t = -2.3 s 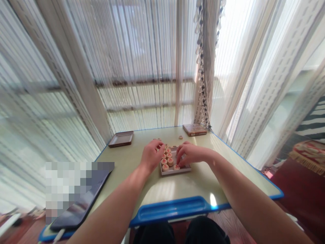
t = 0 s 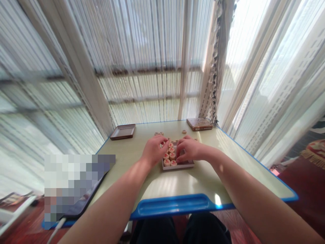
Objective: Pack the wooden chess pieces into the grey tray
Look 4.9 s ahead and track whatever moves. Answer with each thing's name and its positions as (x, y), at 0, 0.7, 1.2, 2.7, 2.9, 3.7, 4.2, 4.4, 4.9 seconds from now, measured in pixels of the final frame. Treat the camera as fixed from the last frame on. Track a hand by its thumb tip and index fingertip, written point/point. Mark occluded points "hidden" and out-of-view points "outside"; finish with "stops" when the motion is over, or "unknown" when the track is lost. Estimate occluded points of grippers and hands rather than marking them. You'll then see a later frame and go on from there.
left hand: (168, 142)/(169, 144) (179, 138)/(178, 130) (203, 148)/(206, 143) (204, 153)/(203, 149) (204, 154)/(204, 150) (204, 155)/(206, 147) (192, 158)/(195, 146) (176, 157)/(179, 149) (170, 163)/(172, 160)
right hand: (177, 162)/(178, 158) (199, 139)/(194, 133) (203, 150)/(198, 145) (208, 151)/(204, 149) (209, 150)/(205, 149) (207, 154)/(203, 146) (204, 157)/(199, 150) (199, 162)/(195, 155) (176, 164)/(177, 160)

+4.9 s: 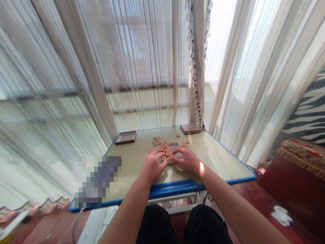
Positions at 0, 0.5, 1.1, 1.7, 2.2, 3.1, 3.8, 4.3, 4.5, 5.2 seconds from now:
left hand: (166, 157)/(168, 155) (167, 160)/(170, 157) (165, 159)/(168, 158) (165, 159)/(168, 159) (164, 158)/(167, 158) (157, 132)/(158, 133) (158, 138)/(160, 136) (154, 137)/(155, 137) (155, 136)/(155, 135) (159, 138)/(158, 139)
right hand: (171, 158)/(171, 155) (171, 159)/(170, 156) (172, 159)/(169, 158) (172, 158)/(171, 157) (174, 158)/(172, 156) (181, 144)/(179, 140) (175, 138)/(172, 136) (176, 143)/(170, 143) (176, 144)/(170, 145) (172, 147)/(168, 149)

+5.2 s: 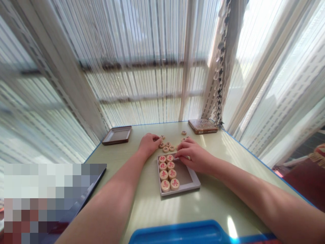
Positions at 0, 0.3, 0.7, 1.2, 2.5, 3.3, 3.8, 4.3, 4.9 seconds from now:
round wooden chess piece with black character: hidden hidden hidden hidden (183, 144) (183, 157) (185, 158) (185, 159) (185, 166)
left hand: (162, 140)/(159, 140) (162, 140)/(160, 140) (160, 139)/(160, 140) (163, 140)/(160, 141) (167, 143)/(175, 139) (171, 149)/(177, 149) (164, 143)/(170, 137) (151, 142)/(156, 135) (152, 141)/(156, 133)
right hand: (181, 157)/(175, 159) (180, 159)/(174, 161) (179, 162)/(173, 161) (183, 154)/(178, 154) (184, 149)/(183, 143) (182, 162)/(181, 158) (183, 160)/(183, 157) (184, 164)/(181, 159) (187, 169)/(186, 162)

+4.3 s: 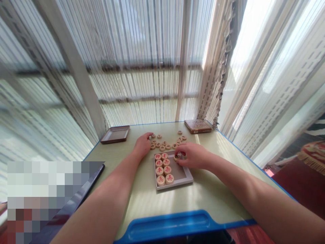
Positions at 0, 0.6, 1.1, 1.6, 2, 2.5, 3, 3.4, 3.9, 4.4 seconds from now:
round wooden chess piece with black character: (180, 156) (180, 163) stops
left hand: (148, 141)/(153, 134) (149, 139)/(153, 132) (157, 139)/(159, 135) (158, 138)/(159, 132) (160, 140)/(163, 136) (155, 138)/(157, 137) (154, 141)/(160, 139) (150, 137)/(153, 136) (154, 143)/(155, 140) (152, 142)/(156, 137)
right hand: (179, 160)/(176, 155) (182, 164)/(181, 158) (185, 135)/(183, 129) (181, 138)/(179, 130) (181, 137)/(179, 130) (188, 138)/(183, 136) (180, 145)/(174, 147) (183, 141)/(177, 137) (182, 142)/(175, 142) (179, 147)/(173, 141)

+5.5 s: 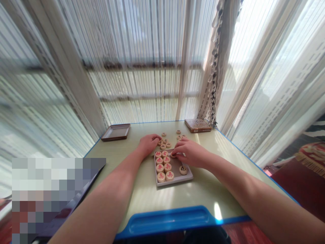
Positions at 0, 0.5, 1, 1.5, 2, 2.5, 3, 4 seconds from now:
round wooden chess piece with black character: (174, 155) (180, 157) (180, 157) (181, 158) stops
round wooden chess piece with black character: hidden hidden hidden (156, 133) (176, 143) (180, 146) (179, 152) (179, 153)
left hand: (157, 139)/(161, 139) (156, 138)/(160, 139) (162, 137)/(158, 138) (161, 133)/(160, 133) (178, 140)/(177, 139) (174, 141)/(176, 139) (173, 147)/(177, 148) (172, 151)/(179, 154)
right hand: (178, 156)/(173, 157) (178, 160)/(175, 157) (180, 160)/(178, 159) (182, 161)/(179, 158) (179, 147)/(179, 142) (180, 150)/(180, 146) (178, 156)/(179, 153) (181, 157)/(180, 155)

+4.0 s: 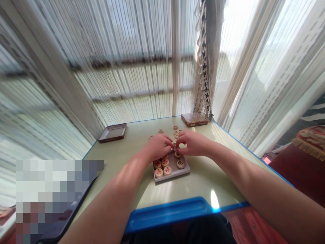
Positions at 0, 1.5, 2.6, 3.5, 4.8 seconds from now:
left hand: (170, 147)/(176, 149) (161, 139)/(164, 138) (164, 141)/(167, 140) (166, 141)/(168, 141) (153, 141)/(160, 136)
right hand: (178, 151)/(178, 150) (177, 134)/(175, 129) (177, 147)/(171, 144) (177, 152)/(172, 142) (187, 132)/(182, 128)

